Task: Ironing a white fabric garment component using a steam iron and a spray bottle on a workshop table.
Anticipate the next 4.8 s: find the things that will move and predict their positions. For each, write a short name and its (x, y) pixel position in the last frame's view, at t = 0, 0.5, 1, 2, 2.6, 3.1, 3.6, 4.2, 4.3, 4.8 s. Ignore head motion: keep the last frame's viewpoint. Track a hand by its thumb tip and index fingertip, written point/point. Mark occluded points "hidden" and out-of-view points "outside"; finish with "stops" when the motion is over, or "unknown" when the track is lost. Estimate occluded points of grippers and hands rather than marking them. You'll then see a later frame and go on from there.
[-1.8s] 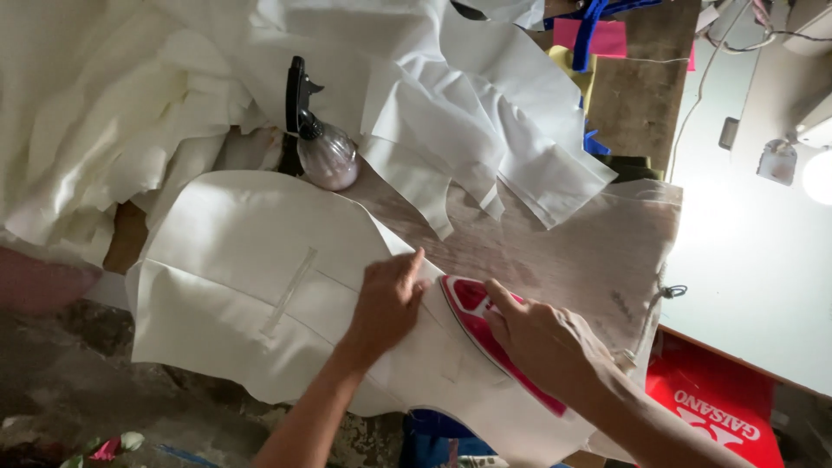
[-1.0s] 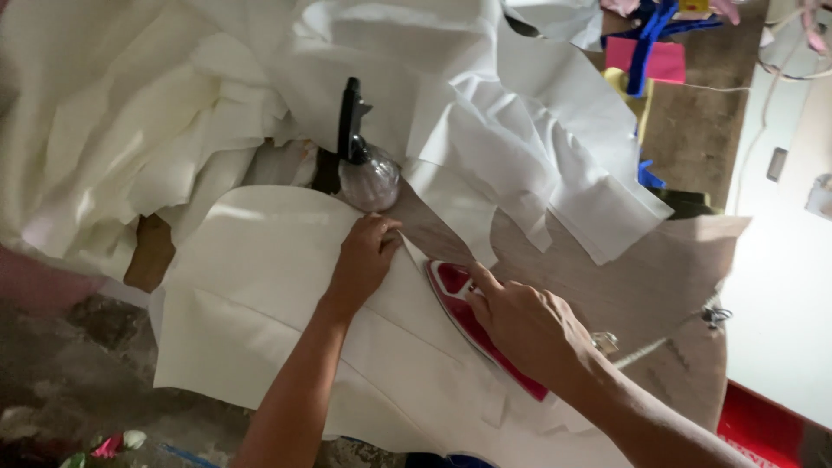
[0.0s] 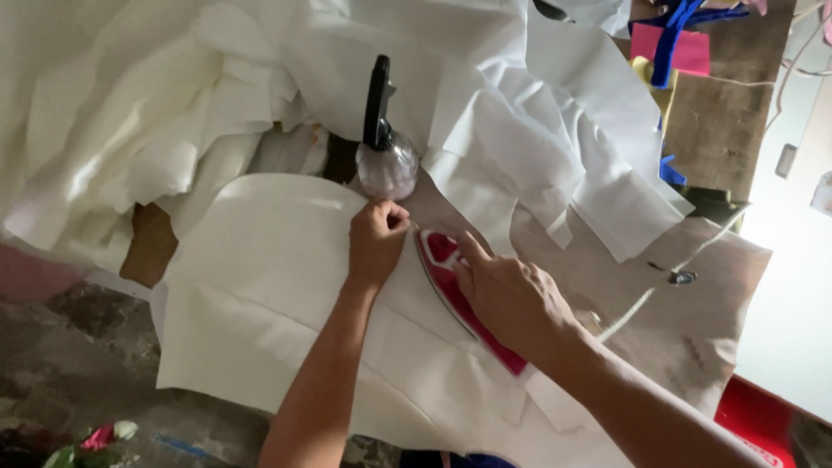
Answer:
pink and white steam iron: (471, 299) (470, 295) (473, 302) (466, 359) (590, 467) outside (566, 375) (549, 375) stops
white garment panel with welt pocket: (345, 319) (342, 317) (343, 323) (349, 320) (365, 332) (367, 321) (370, 320) (375, 322) (370, 326) (367, 329)
left hand: (405, 226)/(404, 223) (407, 222)/(401, 222) (404, 221)/(397, 222) (403, 217)/(396, 220) (410, 226)/(401, 223) (490, 342)/(480, 289) (467, 301)/(471, 283) (440, 291)/(467, 257) (442, 289)/(466, 257) (441, 292)/(458, 253)
right hand: (460, 270)/(461, 242) (458, 259)/(465, 233) (466, 261)/(471, 236) (442, 351)/(446, 317) (595, 451)/(582, 397) (702, 433)/(675, 387) (562, 353)/(558, 317) (534, 353)/(535, 316) (535, 356)/(535, 320) (524, 354)/(527, 327)

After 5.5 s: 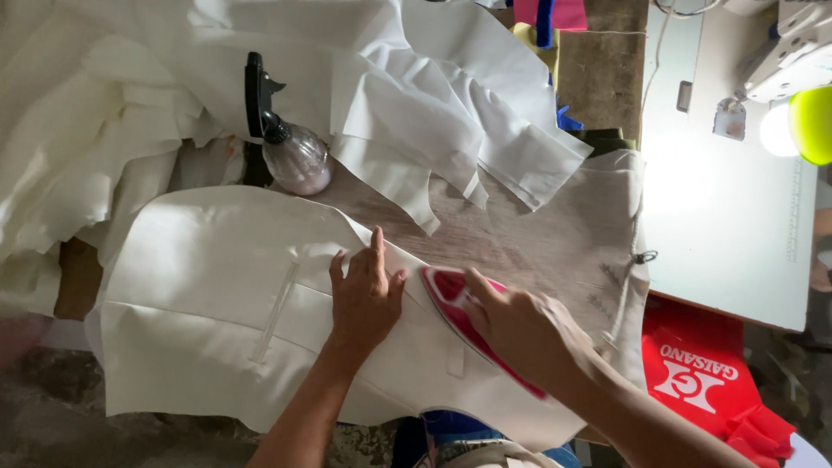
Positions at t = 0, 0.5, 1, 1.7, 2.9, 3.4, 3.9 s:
pink and white steam iron: (484, 328) (548, 370) (598, 403) (486, 331) (471, 350) (450, 321) (505, 377)
white garment panel with welt pocket: (296, 315) (303, 326) (308, 328) (290, 317) (292, 321) stops
left hand: (403, 272)/(378, 231) (471, 294)/(450, 244) (456, 288)/(439, 238) (392, 268)/(378, 230) (391, 264)/(367, 222) stops
right hand: (473, 303)/(467, 277) (540, 350)/(538, 315) (590, 377)/(581, 338) (468, 308)/(464, 276) (455, 327)/(453, 301) (423, 298)/(428, 271) (489, 354)/(486, 322)

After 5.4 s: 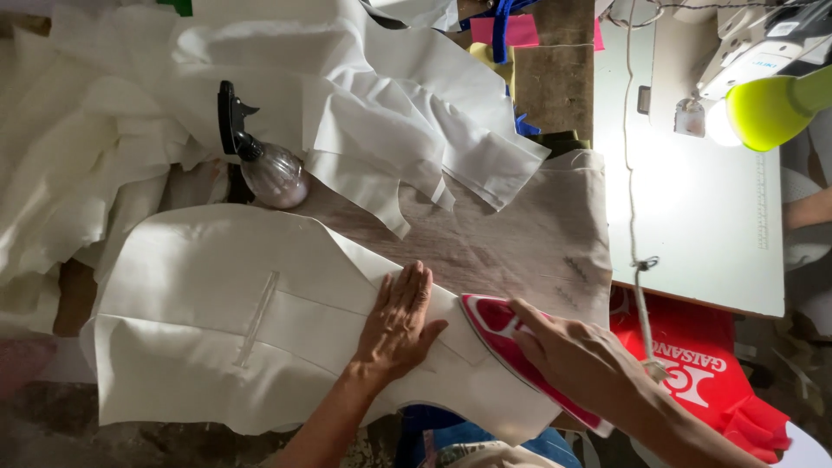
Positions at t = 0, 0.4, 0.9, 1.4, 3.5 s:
pink and white steam iron: (530, 355) (442, 306) (406, 285) (415, 301) (585, 273)
white garment panel with welt pocket: (286, 325) (280, 317) (273, 321) (269, 322) outside
left hand: (445, 322)/(426, 271) (381, 285)/(361, 247) (344, 268)/(329, 232) (334, 268)/(320, 230) (761, 433)/(761, 429)
right hand: (522, 335)/(513, 302) (425, 285)/(424, 261) (384, 258)/(383, 238) (393, 272)/(389, 250) unknown

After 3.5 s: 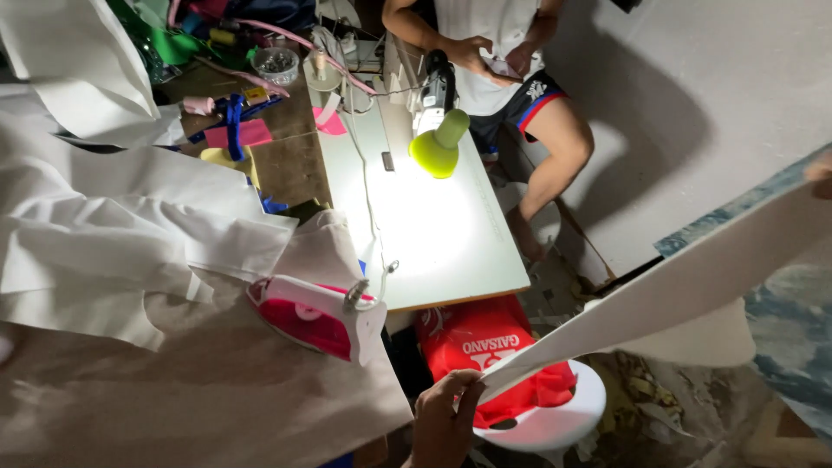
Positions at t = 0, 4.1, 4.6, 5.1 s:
white garment panel with welt pocket: (676, 296) (432, 277) stops
white garment panel with notched lapel: (110, 234) (110, 234) (110, 234) (90, 237)

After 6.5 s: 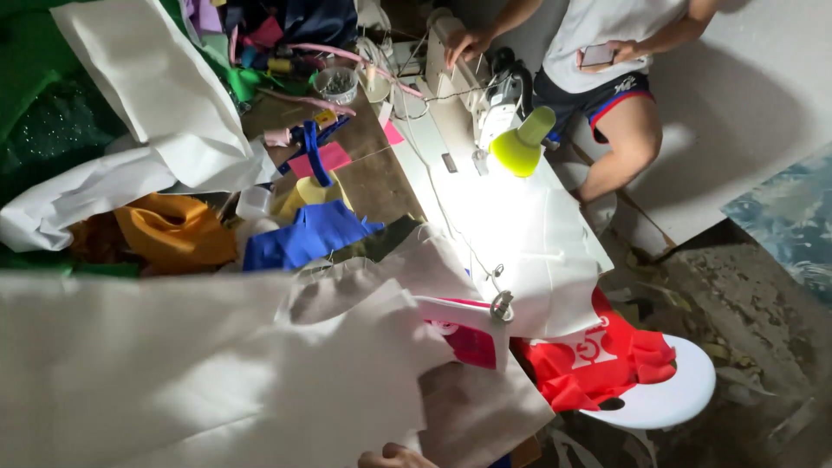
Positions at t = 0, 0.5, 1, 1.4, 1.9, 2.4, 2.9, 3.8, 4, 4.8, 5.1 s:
pink and white steam iron: (465, 331) (444, 317) (427, 281) stops
clear spray bottle with black trigger: (37, 399) (37, 399) (37, 399) (37, 399) (37, 399) (37, 399) (37, 399) (85, 380) (78, 373) outside outside
white garment panel with notched lapel: hidden (216, 448) (216, 454) (218, 447) outside outside outside outside stops

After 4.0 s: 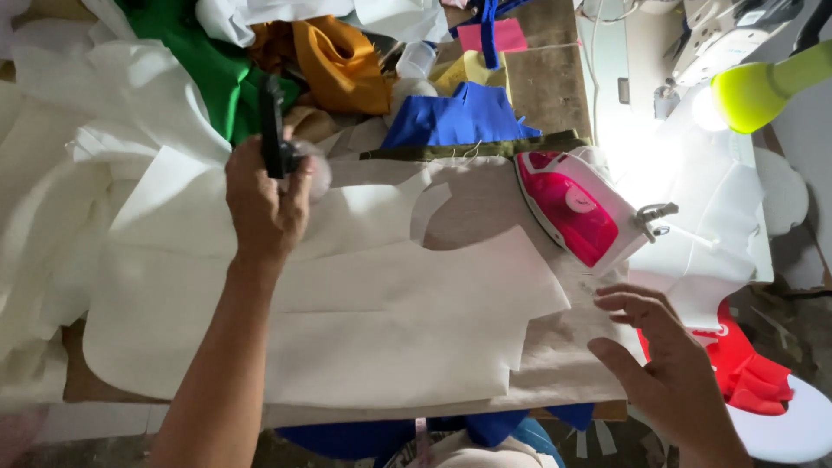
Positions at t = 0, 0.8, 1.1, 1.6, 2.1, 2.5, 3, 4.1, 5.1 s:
pink and white steam iron: (578, 211) (578, 211) (578, 211) (578, 211) (578, 211) (578, 211) (578, 211) (499, 315) (508, 319)
clear spray bottle with black trigger: (291, 156) (646, 441) (597, 447) (598, 428) (608, 385) (554, 386) (429, 337) (298, 153) (298, 153)
white garment panel with notched lapel: (318, 292) (318, 292) (325, 292) (313, 275) stops
left hand: (310, 165)/(290, 140) (439, 348)/(426, 315) (462, 277)/(456, 242) (451, 235)/(451, 226) (470, 388)/(463, 373) (535, 431)/(524, 402) (448, 347)/(436, 311) (203, 372)/(191, 411) (479, 347)/(426, 312)
right hand: (592, 343)/(593, 303) (597, 429)/(572, 388) (560, 437)/(560, 432) (551, 410)/(553, 399) (552, 353)/(561, 357) (509, 364)/(505, 348) (538, 307)/(552, 233) (483, 339)/(457, 312) (485, 343)/(473, 301)

